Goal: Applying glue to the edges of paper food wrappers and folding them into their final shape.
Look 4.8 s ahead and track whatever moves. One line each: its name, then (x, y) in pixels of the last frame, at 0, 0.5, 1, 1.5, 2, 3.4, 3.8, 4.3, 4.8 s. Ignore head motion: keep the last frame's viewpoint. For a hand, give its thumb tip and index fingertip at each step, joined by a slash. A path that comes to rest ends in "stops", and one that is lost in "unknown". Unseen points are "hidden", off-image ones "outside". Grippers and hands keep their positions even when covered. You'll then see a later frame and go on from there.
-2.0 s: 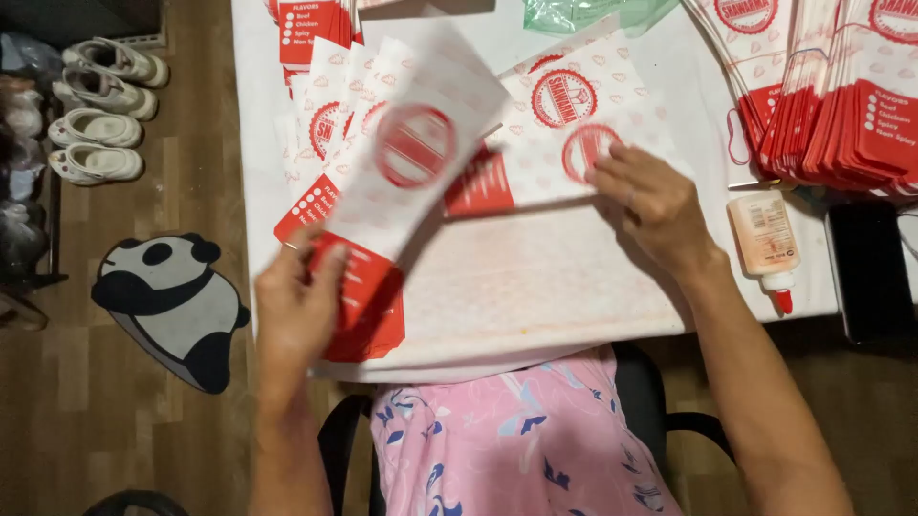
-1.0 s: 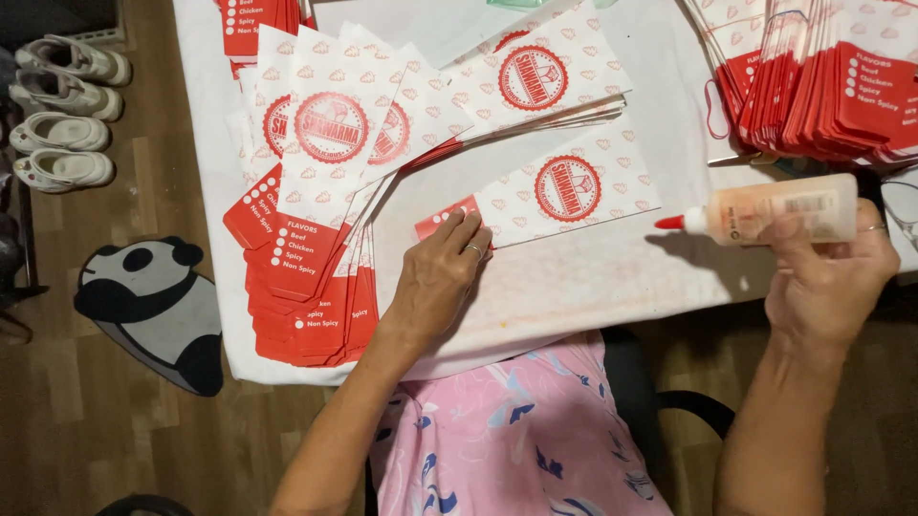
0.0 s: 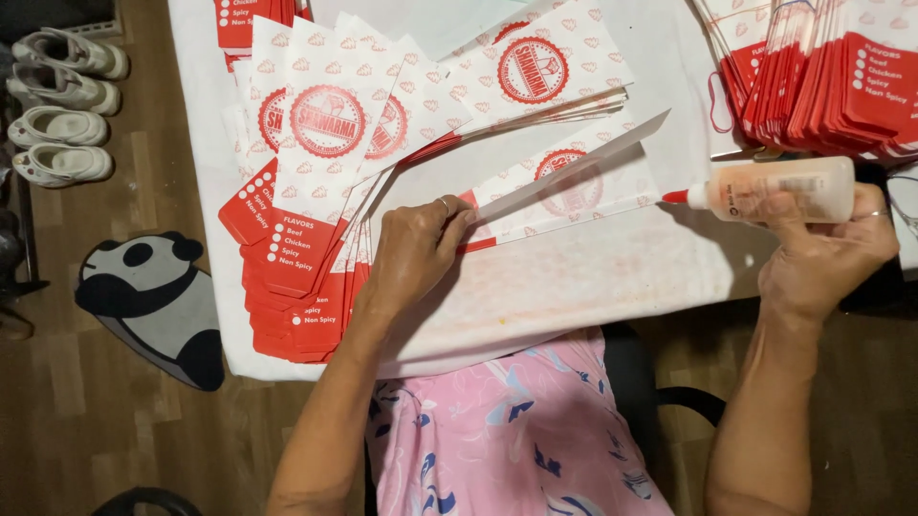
glue bottle with red tip: (775, 192) (637, 206) (487, 238) (534, 277) (639, 254) (751, 198) (750, 210) (798, 230) (666, 227)
red and white shawarma wrapper: (542, 193) (535, 183) (534, 183) (536, 191) (532, 193) (321, 147) (355, 169) stops
red and white shawarma wrapper: (505, 85) (505, 85) (505, 85) (505, 85) (505, 85) (521, 148) (533, 216) (536, 213) (543, 207)
left hand: (468, 212)/(465, 222) (461, 202)/(457, 219) (453, 197)/(459, 204) (496, 264)/(498, 236) (497, 268)/(494, 236) (267, 233)/(250, 205) (379, 227)/(379, 204) (485, 254)/(485, 248) (471, 223)/(474, 218)
right hand: (767, 181)/(814, 190) (639, 203)/(669, 203) (493, 245)/(516, 229) (540, 266)/(531, 209) (670, 234)/(634, 196) (608, 175)/(563, 169) (701, 190)/(697, 189) (765, 229)/(830, 218) (648, 234)/(710, 218)

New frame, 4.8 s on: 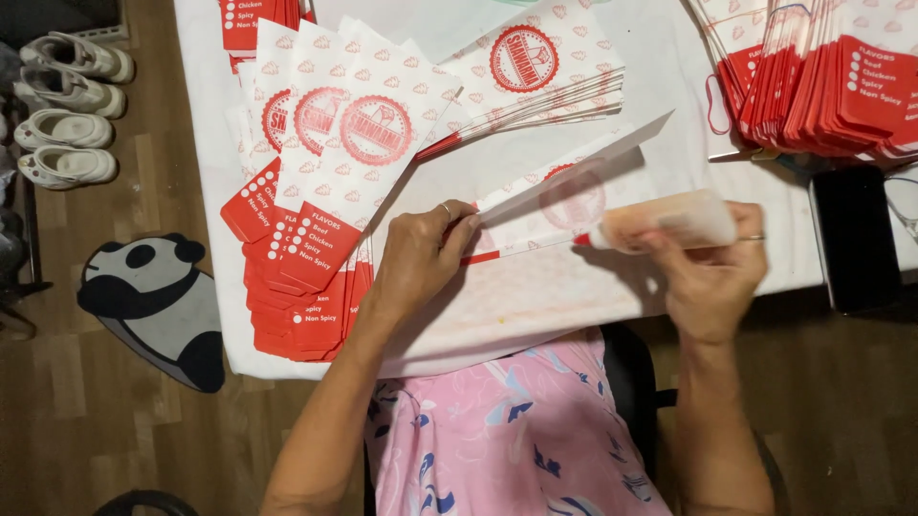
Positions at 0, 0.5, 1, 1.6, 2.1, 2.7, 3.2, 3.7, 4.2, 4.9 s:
glue bottle with red tip: (664, 224) (771, 216) (718, 214) (490, 250) (726, 204) (735, 204) stops
left hand: (471, 219)/(474, 216) (471, 219)/(475, 215) (470, 214)/(472, 218) (460, 207)/(466, 210) (486, 262)/(499, 232) (471, 267)/(471, 259) (477, 270)/(487, 256) (502, 240)/(488, 240) (475, 250)/(458, 211) (468, 235)/(447, 222)
right hand: (647, 231)/(708, 215) (755, 206)/(822, 225) (709, 212)/(765, 213) (484, 260)/(522, 243) (719, 195)/(751, 167) (581, 232)/(575, 221) (491, 306)/(505, 241) (525, 257)/(535, 207) (603, 151)/(644, 111) (559, 103)/(537, 90)

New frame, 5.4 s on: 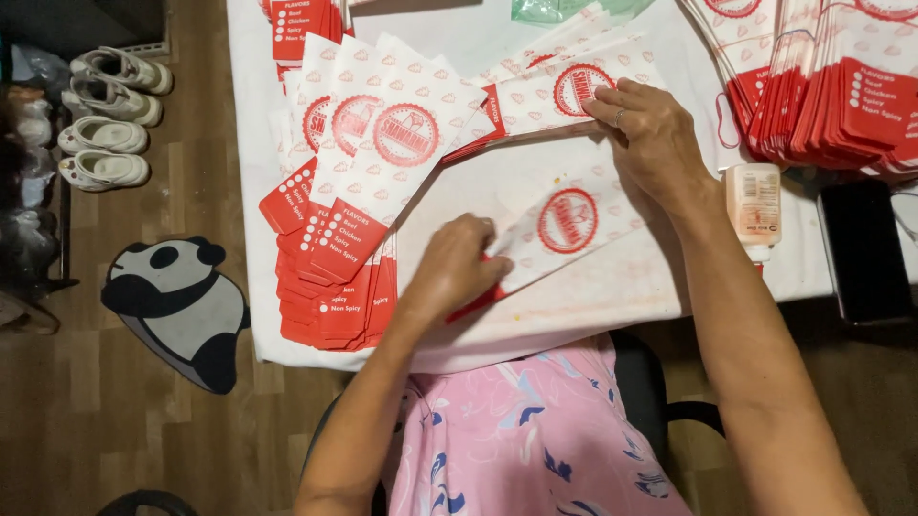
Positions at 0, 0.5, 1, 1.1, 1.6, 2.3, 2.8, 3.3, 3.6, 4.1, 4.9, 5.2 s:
glue bottle with red tip: (755, 211) (755, 211) (755, 211) (755, 211) (755, 211) (755, 211) (753, 208) (806, 226) (696, 238) (797, 221) (591, 253) (517, 267)
red and white shawarma wrapper: (536, 242) (516, 240) (518, 242) (518, 240) (516, 249) (368, 141) (396, 156) stops
red and white shawarma wrapper: (552, 97) (552, 95) (550, 96) (550, 96) (550, 96) (560, 140) (562, 217) (563, 213) (566, 215) (569, 213) (558, 207) (561, 206)
left hand: (507, 263)/(487, 258) (488, 243)/(465, 254) (445, 264)/(441, 263) (450, 262)/(446, 262) (448, 261)/(444, 264) (312, 203)/(331, 171) (527, 263)/(517, 247) (517, 250)/(510, 262) (507, 237)/(500, 250) (506, 232)/(499, 239) (492, 226)/(494, 232) (494, 228)/(497, 233)
right hand: (594, 124)/(587, 105) (567, 143)/(560, 122) (495, 254)/(486, 197) (495, 252)/(486, 199) (447, 397)/(413, 318) (618, 159)/(585, 153) (744, 211)/(773, 184) (791, 225)/(839, 195) (684, 245)/(723, 241) (785, 216)/(832, 215) (589, 259)/(615, 252) (519, 280)/(539, 263)

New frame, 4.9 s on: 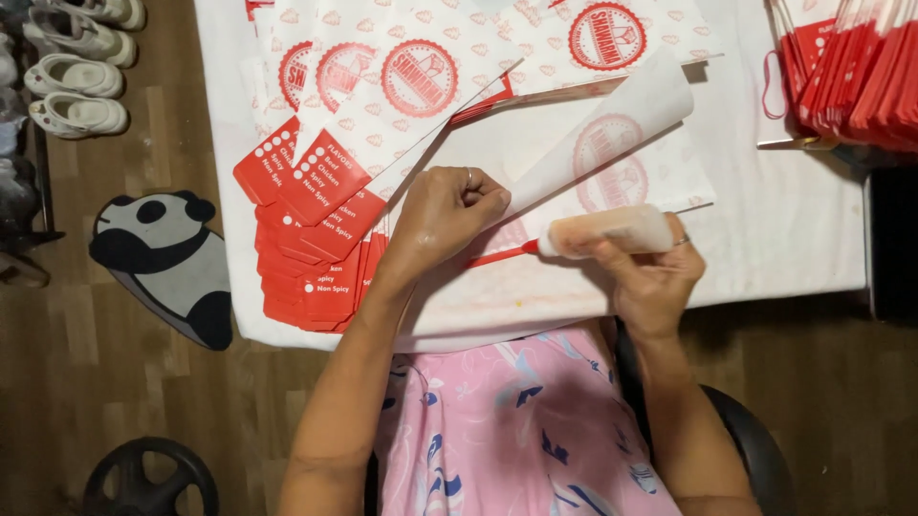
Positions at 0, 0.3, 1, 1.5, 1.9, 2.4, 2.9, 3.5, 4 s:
glue bottle with red tip: (605, 234) (523, 246) (800, 196) (796, 213) stops
left hand: (497, 201)/(499, 207) (499, 203)/(502, 209) (518, 237)/(510, 254) (503, 257)/(509, 247) (500, 252)/(508, 246) (510, 260)/(537, 243) (513, 263)/(537, 248) (502, 246)/(481, 203) (520, 232)/(503, 180)
right hand: (603, 241)/(633, 235) (524, 261)/(547, 243) (804, 196)/(803, 186) (648, 212)/(644, 209) (653, 204)/(650, 203) (661, 230)/(709, 166) (600, 168)/(615, 120) (576, 208)/(632, 106) (586, 229)/(617, 117)

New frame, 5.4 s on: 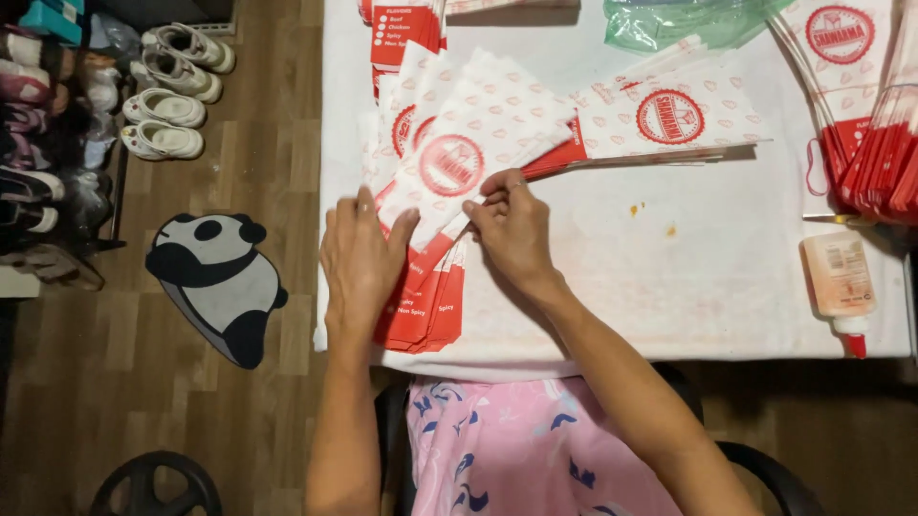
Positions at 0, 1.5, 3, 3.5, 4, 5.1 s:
glue bottle with red tip: (841, 282) (841, 282) (841, 282) (841, 282) (841, 282) (873, 273)
red and white shawarma wrapper: (438, 186) (405, 249) (404, 225) stops
red and white shawarma wrapper: (634, 123) (634, 123) (631, 133) (641, 129) (659, 134) (626, 219)
stack of shawarma wrappers: (423, 215) (406, 258) (401, 232) stops
stack of shawarma wrappers: (630, 126) (630, 126) (618, 130) (639, 121) (662, 124) (664, 114)
left hand: (414, 213)/(367, 193) (466, 269)/(367, 189) (536, 220)/(513, 106) (544, 169)/(552, 97) (571, 172)/(592, 68) (597, 237)/(585, 241)
right hand: (471, 205)/(486, 193) (403, 161)/(432, 127) (658, 167)/(662, 132) (674, 162)/(672, 138) (702, 160)/(698, 148) (857, 276)/(909, 270)

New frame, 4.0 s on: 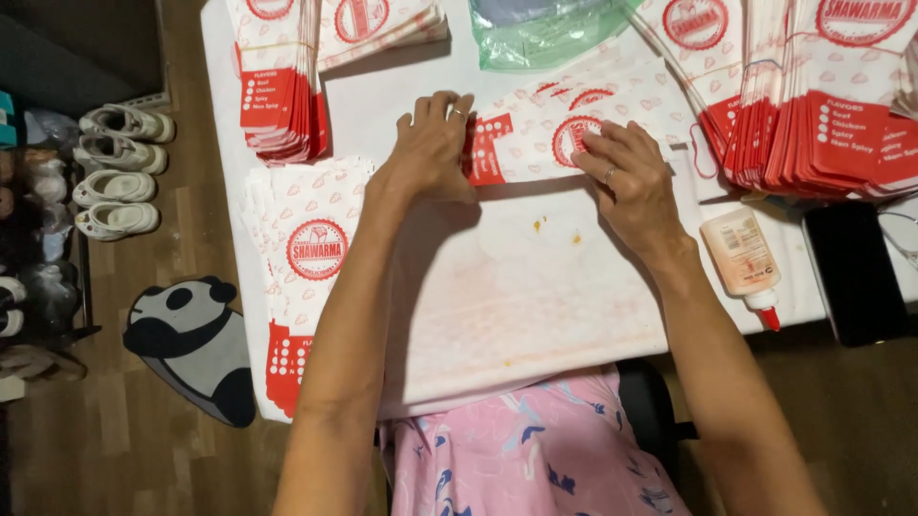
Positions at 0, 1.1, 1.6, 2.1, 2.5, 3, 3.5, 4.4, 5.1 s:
glue bottle with red tip: (742, 259) (761, 251) (686, 244) (713, 234) (583, 260) (469, 282) (723, 231) (698, 233) (698, 233)
red and white shawarma wrapper: (545, 148) (525, 237) (525, 232) (521, 230) (514, 225) (519, 229) (510, 242) stops
left hand: (471, 199)/(468, 96) (499, 261)/(489, 268) (482, 234)/(478, 247) (481, 231)/(477, 246) (471, 217)/(476, 225) (474, 220)/(479, 227) (468, 273)/(470, 266) (443, 297)/(446, 290) (444, 297)/(457, 288)
right hand: (587, 166)/(577, 158) (750, 254)/(797, 241) (673, 244)/(716, 238) (707, 233)/(752, 234) (583, 265)/(614, 259) (472, 290)/(492, 277) (730, 214)/(746, 194) (609, 252)/(602, 248) (598, 255)/(584, 252)

